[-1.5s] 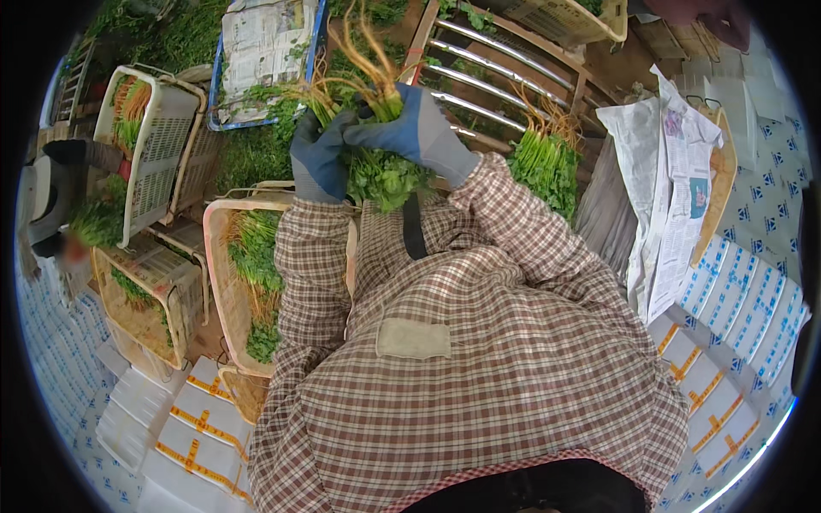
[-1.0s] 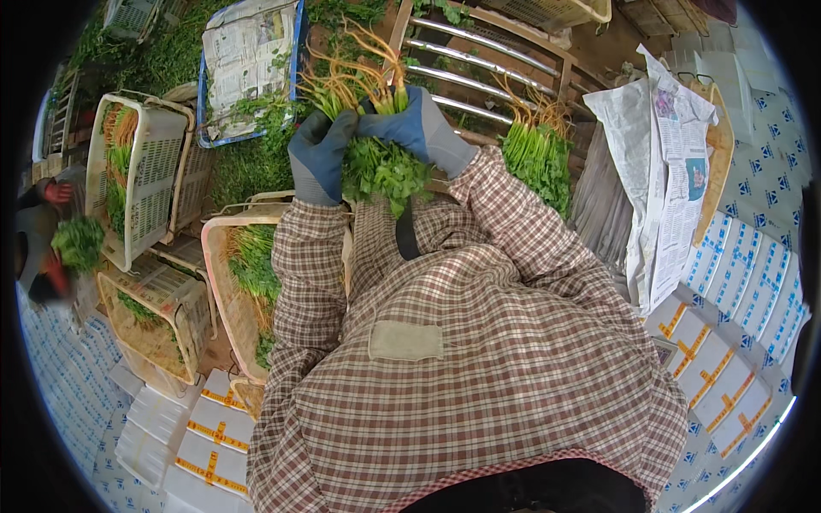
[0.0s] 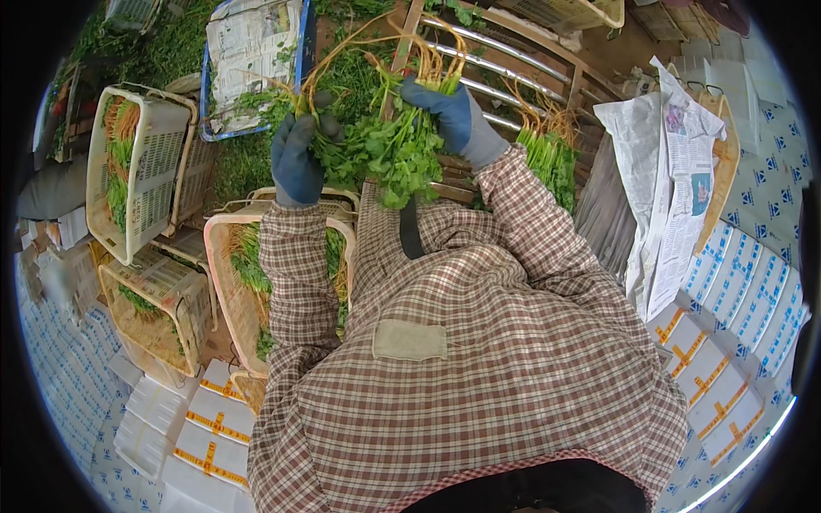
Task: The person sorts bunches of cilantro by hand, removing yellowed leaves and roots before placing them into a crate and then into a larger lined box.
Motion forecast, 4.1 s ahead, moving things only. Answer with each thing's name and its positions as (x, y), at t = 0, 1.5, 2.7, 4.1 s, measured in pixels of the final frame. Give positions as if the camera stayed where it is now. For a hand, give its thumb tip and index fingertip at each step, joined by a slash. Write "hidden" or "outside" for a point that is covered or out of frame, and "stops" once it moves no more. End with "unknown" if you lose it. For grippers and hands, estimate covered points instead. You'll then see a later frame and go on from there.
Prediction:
small cilantro bunch with roots: (413, 128) (447, 151) (492, 152) (478, 135)
few cilantro stalks with roots: (314, 126) (404, 95) hidden hidden
left hand: (302, 117)/(324, 97) (409, 118)/(405, 106) (301, 100)/(279, 93) (394, 115)/(394, 113)
right hand: (408, 94)/(407, 79) (422, 133)/(430, 129) (485, 125)/(472, 117) (495, 105)/(472, 90)

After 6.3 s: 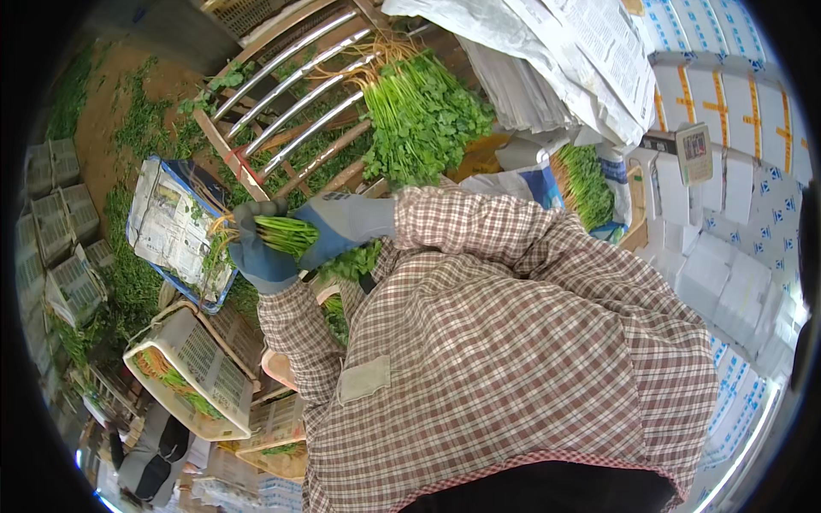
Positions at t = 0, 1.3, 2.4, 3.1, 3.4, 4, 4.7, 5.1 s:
small cilantro bunch with roots: (305, 241) (335, 172) (293, 171) (299, 173) (299, 173) (299, 173) hidden hidden
large bundle of trimmed cilantro: (413, 109) (413, 109) (338, 142) (336, 143) (325, 150) (356, 149) (348, 139) (331, 157)
left hand: (248, 213)/(264, 211) (340, 132)/(330, 136) (307, 163)/(274, 174) (314, 71)/(306, 69) (131, 130)/(140, 120) (291, 178)/(265, 182) (313, 153)/(340, 145) (303, 156)/(317, 151)
right hand: (304, 262)/(300, 236) (336, 168)/(344, 158) (356, 139)/(383, 93) (346, 169)/(343, 132) (351, 166)/(351, 127) (383, 108)/(426, 83) (360, 137)/(392, 97) (346, 155)/(338, 145)

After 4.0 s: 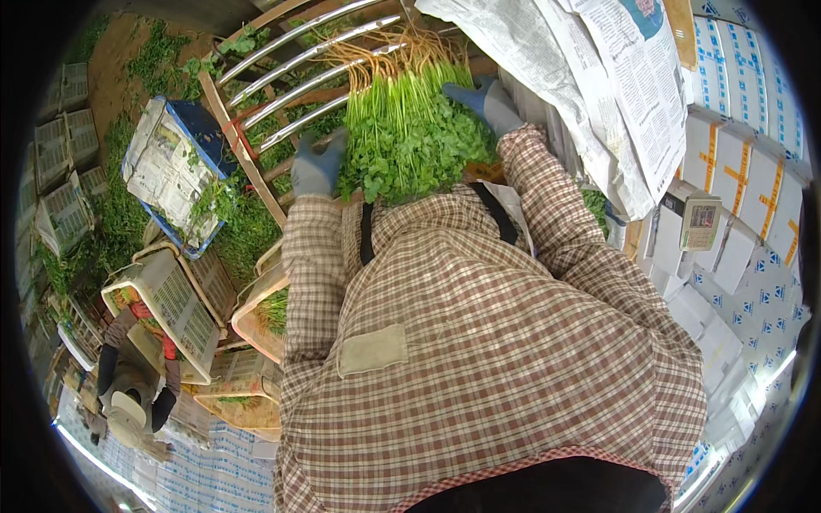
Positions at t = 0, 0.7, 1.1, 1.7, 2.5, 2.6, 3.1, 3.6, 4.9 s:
large bundle of trimmed cilantro: (408, 122) (402, 109) (396, 119) (388, 138) (532, 211) (597, 192) (646, 173) (659, 112) (531, 27)
left hand: (325, 136)/(296, 134) (350, 118)/(378, 118) (349, 115)/(360, 115) (362, 149)/(362, 145) (482, 180)/(478, 182) (536, 179)/(531, 166) (628, 176)/(618, 160) (634, 123)/(642, 123) (530, 22)/(521, 27)
right hand: (437, 91)/(480, 81) (412, 113)/(448, 84) (395, 125)/(388, 114) (384, 149)/(379, 128) (487, 183)/(480, 172) (560, 187)/(557, 155) (638, 173)/(623, 165) (667, 115)/(659, 104) (544, 3)/outside

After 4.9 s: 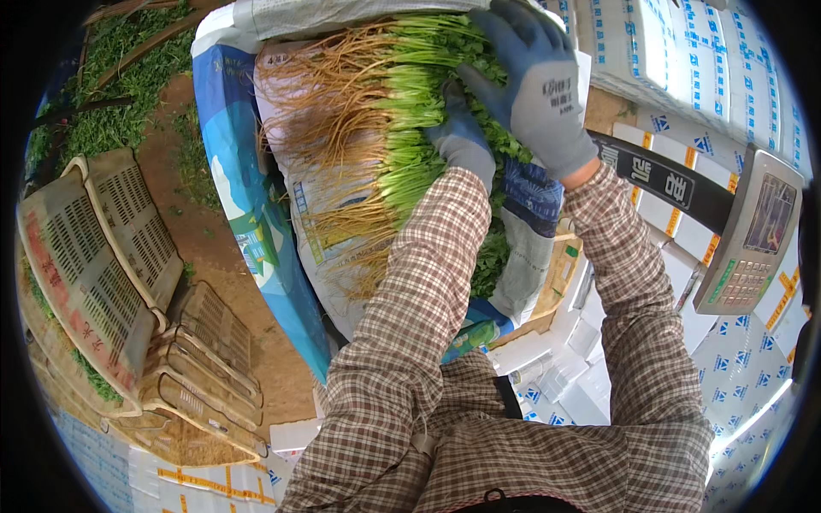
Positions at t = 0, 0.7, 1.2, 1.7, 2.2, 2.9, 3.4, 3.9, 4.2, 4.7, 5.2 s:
large bundle of trimmed cilantro: (417, 87) (416, 95) (442, 90) (448, 115) (448, 115) (448, 115) (448, 115) (448, 115) (448, 115) hidden hidden
left hand: (449, 94)/(437, 95) (448, 98)/(438, 120) (372, 172)/(349, 173) (408, 164)/(399, 152) (349, 177)/(328, 184) (343, 158)/(323, 180) (242, 368)/(238, 365) (151, 377)/(157, 377) (126, 374)/(130, 370) (79, 304)/(59, 290) (57, 297)/(60, 291)
right hand: (475, 52)/(487, 11) (451, 59)/(450, 31) (428, 133)/(447, 96) (430, 189)/(433, 196) (448, 167)/(448, 165) (389, 130)/(385, 94) (466, 286)/(471, 275) (266, 301)/(301, 257) (234, 257)/(258, 241) (58, 140)/(64, 138) (93, 149)/(104, 151)

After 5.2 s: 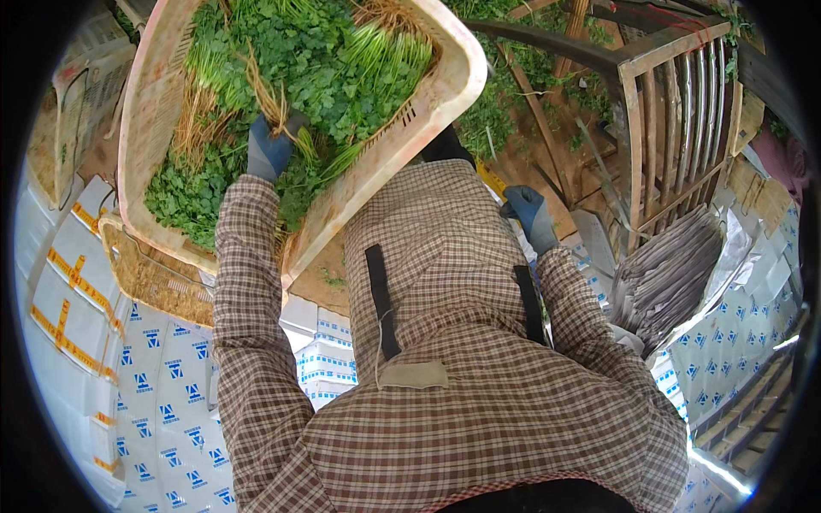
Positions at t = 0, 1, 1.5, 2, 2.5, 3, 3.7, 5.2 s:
leafy cilantro bunch with long roots: (289, 135) (279, 198) (361, 151) (381, 29) (340, 141) (351, 157) (268, 92) (264, 201)
left hand: (299, 118)/(298, 110) (251, 182)/(256, 166) (399, 119)/(359, 108) (292, 254)/(295, 260) (307, 187)/(264, 155) (305, 204)/(298, 184) (258, 279)/(258, 275) (418, 227)/(419, 220)
right hand: (510, 191)/(505, 193) (298, 216)/(272, 138) (332, 169)/(322, 139) (349, 18)/(358, 3) (330, 177)/(328, 143) (324, 207)/(329, 184) (217, 83)/(215, 79) (291, 218)/(287, 216)

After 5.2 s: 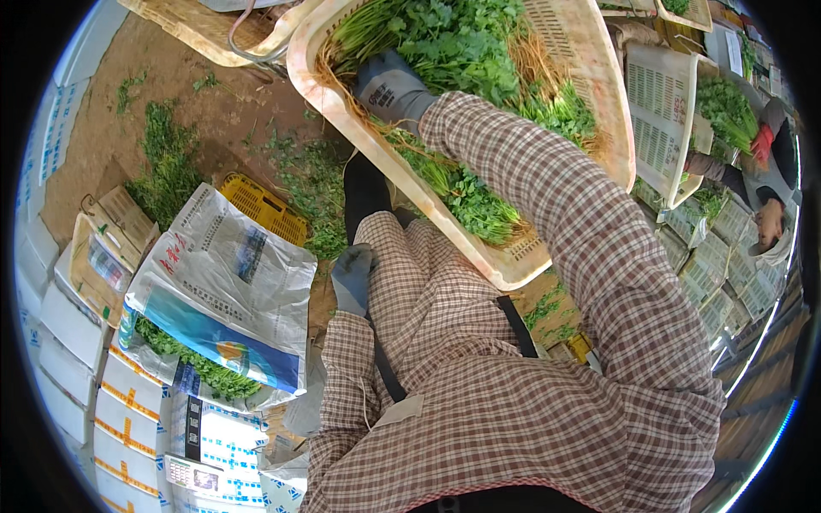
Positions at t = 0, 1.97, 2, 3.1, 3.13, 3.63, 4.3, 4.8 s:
leafy cilantro bunch with long roots: (404, 58) (425, 36) (428, 37) (616, 167) (612, 168) (637, 248) (621, 261) (638, 312)
left hand: (367, 250)/(367, 246) (399, 49)/(395, 38) (400, 49)/(396, 37) (456, 154)/(457, 123) (470, 165)/(472, 131) (401, 189)/(391, 193) (571, 231)/(555, 236) (491, 115)/(491, 99)
right hand: (380, 92)/(376, 83) (430, 43)/(419, 37) (432, 46)/(423, 40) (653, 190)/(654, 177) (648, 191)/(649, 178) (651, 258)/(652, 250) (638, 283)/(640, 278) (660, 337)/(661, 329)

